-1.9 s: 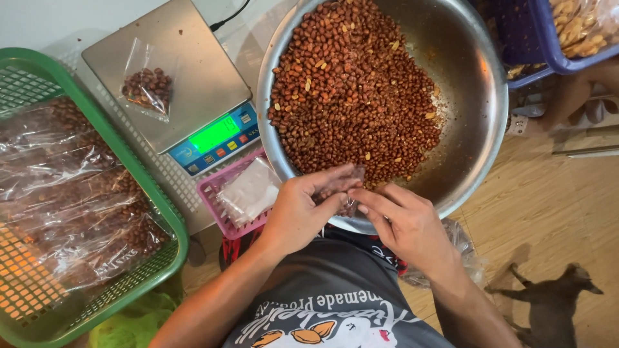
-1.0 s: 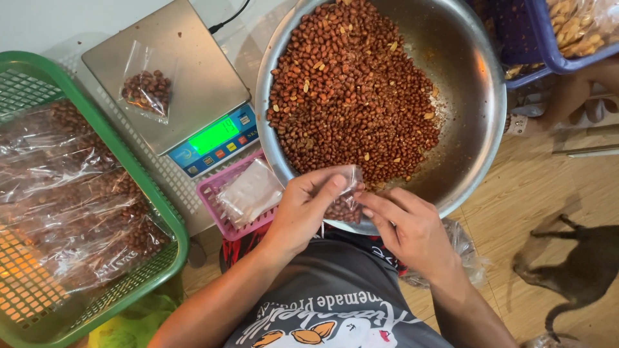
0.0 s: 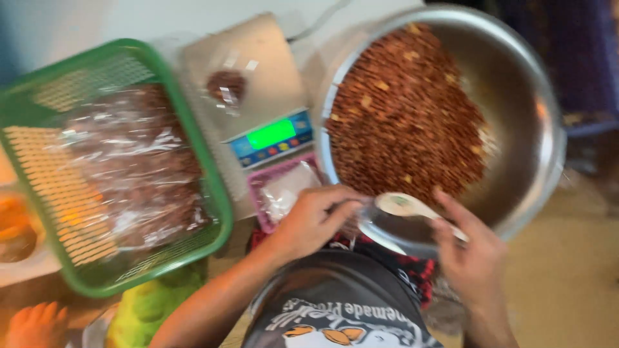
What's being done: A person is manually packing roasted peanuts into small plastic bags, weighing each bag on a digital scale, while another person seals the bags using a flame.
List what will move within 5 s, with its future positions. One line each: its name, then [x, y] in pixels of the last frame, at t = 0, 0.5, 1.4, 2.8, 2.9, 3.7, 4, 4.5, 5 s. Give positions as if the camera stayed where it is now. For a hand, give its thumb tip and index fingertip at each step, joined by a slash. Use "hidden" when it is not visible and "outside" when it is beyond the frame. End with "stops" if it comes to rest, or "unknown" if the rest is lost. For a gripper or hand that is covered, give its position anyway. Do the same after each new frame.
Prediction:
white plastic spoon: [416, 208] [430, 215] [412, 203] [422, 187] [429, 187] [395, 168] [394, 178] [392, 171] [424, 180]
small clear peanut bag: [350, 220] [237, 94] [226, 86] stops
small clear peanut bag: hidden hidden hidden hidden hidden [253, 205] [269, 202] [303, 197] [337, 196]
left hand: [359, 205]/[368, 200] [252, 58]/[230, 78] [86, 203]/[100, 198] [305, 192]/[287, 192] [304, 190]/[287, 184] [271, 202]/[254, 212] [282, 207]/[284, 205] [309, 204]/[315, 198] [326, 188]/[328, 188]
right hand: [440, 220]/[441, 198] [456, 223]/[453, 206] [434, 201]/[432, 190] [439, 196]/[436, 188] [443, 195]/[437, 191] [395, 157]/[402, 165] [392, 167]/[399, 171] [417, 165]/[407, 166] [458, 180]/[443, 176]

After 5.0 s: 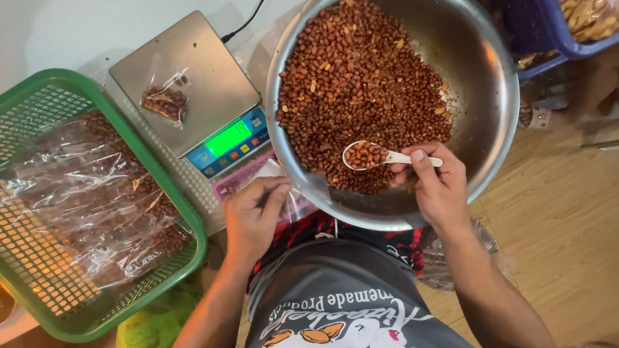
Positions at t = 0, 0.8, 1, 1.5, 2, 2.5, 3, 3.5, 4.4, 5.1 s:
white plastic spoon: [387, 157] [379, 163] [412, 154] [414, 157] [407, 160] [393, 157] [389, 154] [366, 163] [417, 159] [411, 153]
small clear peanut bag: [165, 100] [165, 100] [165, 100] [157, 90] [34, 155] [169, 228] hidden hidden hidden hidden
small clear peanut bag: [302, 190] [355, 167] [359, 171] [177, 95] [163, 101] stops
small clear peanut bag: hidden hidden hidden hidden hidden hidden hidden [225, 195] [335, 167] [363, 168]
left hand: [287, 186]/[290, 185] [359, 192]/[353, 150] [369, 188]/[369, 160] [165, 64]/[169, 88] [14, 154]/[20, 154] [169, 241]/[162, 231] [281, 187]/[267, 178] [245, 202]/[231, 226] [326, 163]/[322, 161] [371, 185]/[373, 150]
right hand: [418, 150]/[405, 149] [396, 187]/[385, 183] [446, 200]/[441, 188] [446, 171]/[442, 162] [437, 168]/[436, 163] [418, 158]/[420, 152] [412, 158]/[411, 151] [367, 154]/[374, 154] [452, 151]/[437, 155] [427, 195]/[426, 187]

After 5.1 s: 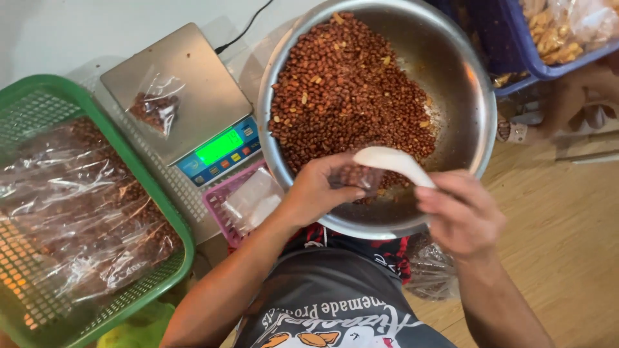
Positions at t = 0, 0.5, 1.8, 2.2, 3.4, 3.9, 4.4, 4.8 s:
white plastic spoon: [401, 163] [400, 166] [389, 167] [391, 158] hidden hidden hidden [379, 170]
small clear peanut bag: [157, 106] [152, 112] [99, 241] outside outside stops
small clear peanut bag: [355, 177] [180, 109] [156, 107] stops
left hand: [363, 193]/[365, 160] [194, 108]/[204, 115] [34, 256]/[31, 235] outside [34, 202]/[71, 213] unknown
right hand: [417, 203]/[415, 196] [426, 174]/[423, 168] [409, 168]/[412, 161] [412, 163]/[413, 151] unknown

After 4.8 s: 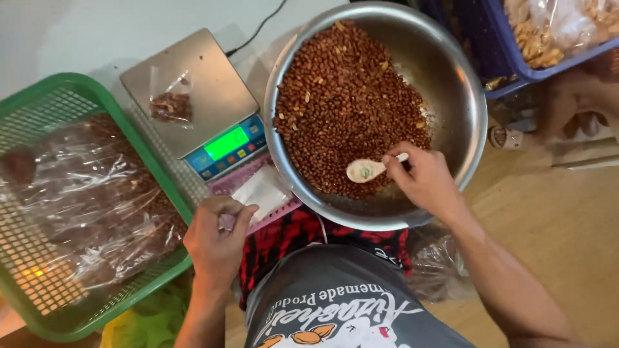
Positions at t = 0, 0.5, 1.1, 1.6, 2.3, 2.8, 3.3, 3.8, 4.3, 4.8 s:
white plastic spoon: [377, 167] [344, 152] [383, 159] [370, 157] [382, 158] [345, 175] [356, 186] [369, 198] [364, 183] [357, 186]
small clear peanut bag: [171, 102] [171, 102] [171, 102] [171, 102] [163, 99] [234, 146] [332, 186] [337, 204] [146, 192] [20, 167]
small clear peanut bag: [228, 218] [272, 175] [313, 168] [343, 164] [179, 102] [175, 108] stops
left hand: [253, 207]/[232, 203] [261, 177]/[262, 175] [295, 160]/[306, 158] [338, 173]/[336, 148] [172, 67]/[171, 88] [239, 149]/[215, 123] [347, 190]/[342, 164] [340, 169]/[348, 166] [167, 180]/[175, 166] outside
right hand: [386, 159]/[385, 163] [356, 144]/[348, 146] [405, 152]/[394, 153] [385, 161]/[378, 161] [407, 166]/[403, 159] [359, 177]/[354, 171] [358, 197]/[343, 187] [355, 193]/[341, 175] [379, 175]/[375, 159] [368, 180]/[365, 168]

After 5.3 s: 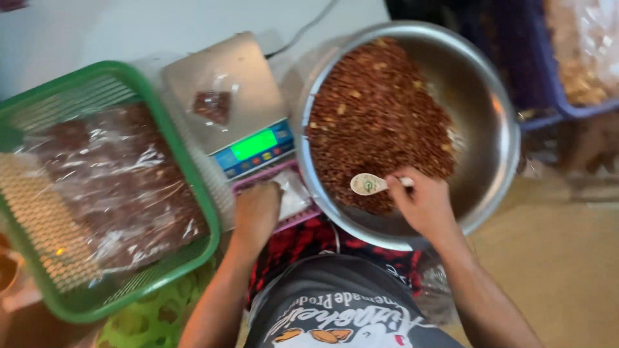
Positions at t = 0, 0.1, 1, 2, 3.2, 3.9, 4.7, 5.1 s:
white plastic spoon: [381, 184] [384, 186] [421, 187] [401, 180] hidden hidden [374, 196] [379, 196]
small clear peanut bag: [213, 102] [213, 102] [213, 102] [193, 98] [366, 193] [364, 200] [30, 145] [72, 136]
small clear peanut bag: hidden [264, 189] [351, 180] [218, 104] [211, 109] stops
left hand: [280, 197]/[275, 200] [279, 198]/[271, 201] [338, 177]/[332, 172] [217, 74]/[217, 93] [376, 194]/[373, 169] [365, 186]/[371, 180] [52, 132]/[21, 116] [87, 123]/[55, 128]
right hand: [390, 181]/[391, 182] [389, 177]/[392, 182] [446, 184]/[433, 182] [423, 190]/[418, 185] [387, 209]/[375, 201] [381, 207]/[368, 192] [389, 196]/[384, 176] [394, 196]/[388, 179]

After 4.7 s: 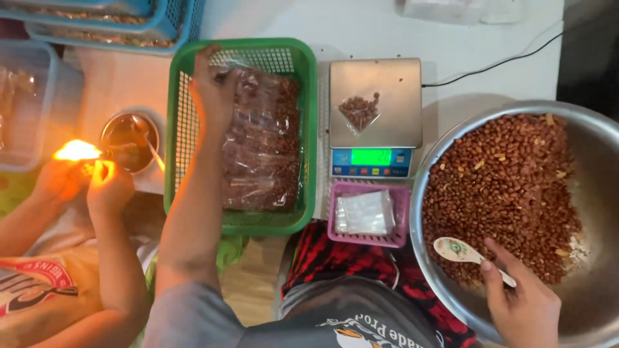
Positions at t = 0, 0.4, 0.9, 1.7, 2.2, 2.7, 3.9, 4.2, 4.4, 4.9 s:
white plastic spoon: [471, 256] [476, 259] [479, 250] [508, 256] [545, 267] [588, 271] hidden hidden hidden [506, 285]
small clear peanut bag: [228, 77] [244, 82] [281, 85] stops
small clear peanut bag: [359, 110] [359, 110] [359, 110] [359, 110] [359, 110] [359, 110] [471, 249] [470, 259] [465, 264] [458, 265]
small clear peanut bag: hidden hidden hidden [436, 228] [487, 242] [459, 218] [376, 105] stops
left hand: [236, 73]/[227, 53] [252, 75]/[230, 70] [366, 212]/[359, 210] [437, 212]/[442, 212] [488, 244]/[487, 225] [456, 208]/[466, 211] [485, 272]/[505, 234] [488, 258]/[502, 243] [481, 254]/[493, 247] [487, 240]/[480, 256]
right hand: [489, 264]/[491, 242] [495, 267]/[495, 248] [492, 249]/[491, 251] [535, 263]/[522, 256] [571, 277]/[553, 270] [609, 306]/[603, 298] [499, 283]/[490, 261] [497, 282]/[487, 260] [492, 279]/[483, 256] [483, 267]/[487, 242]

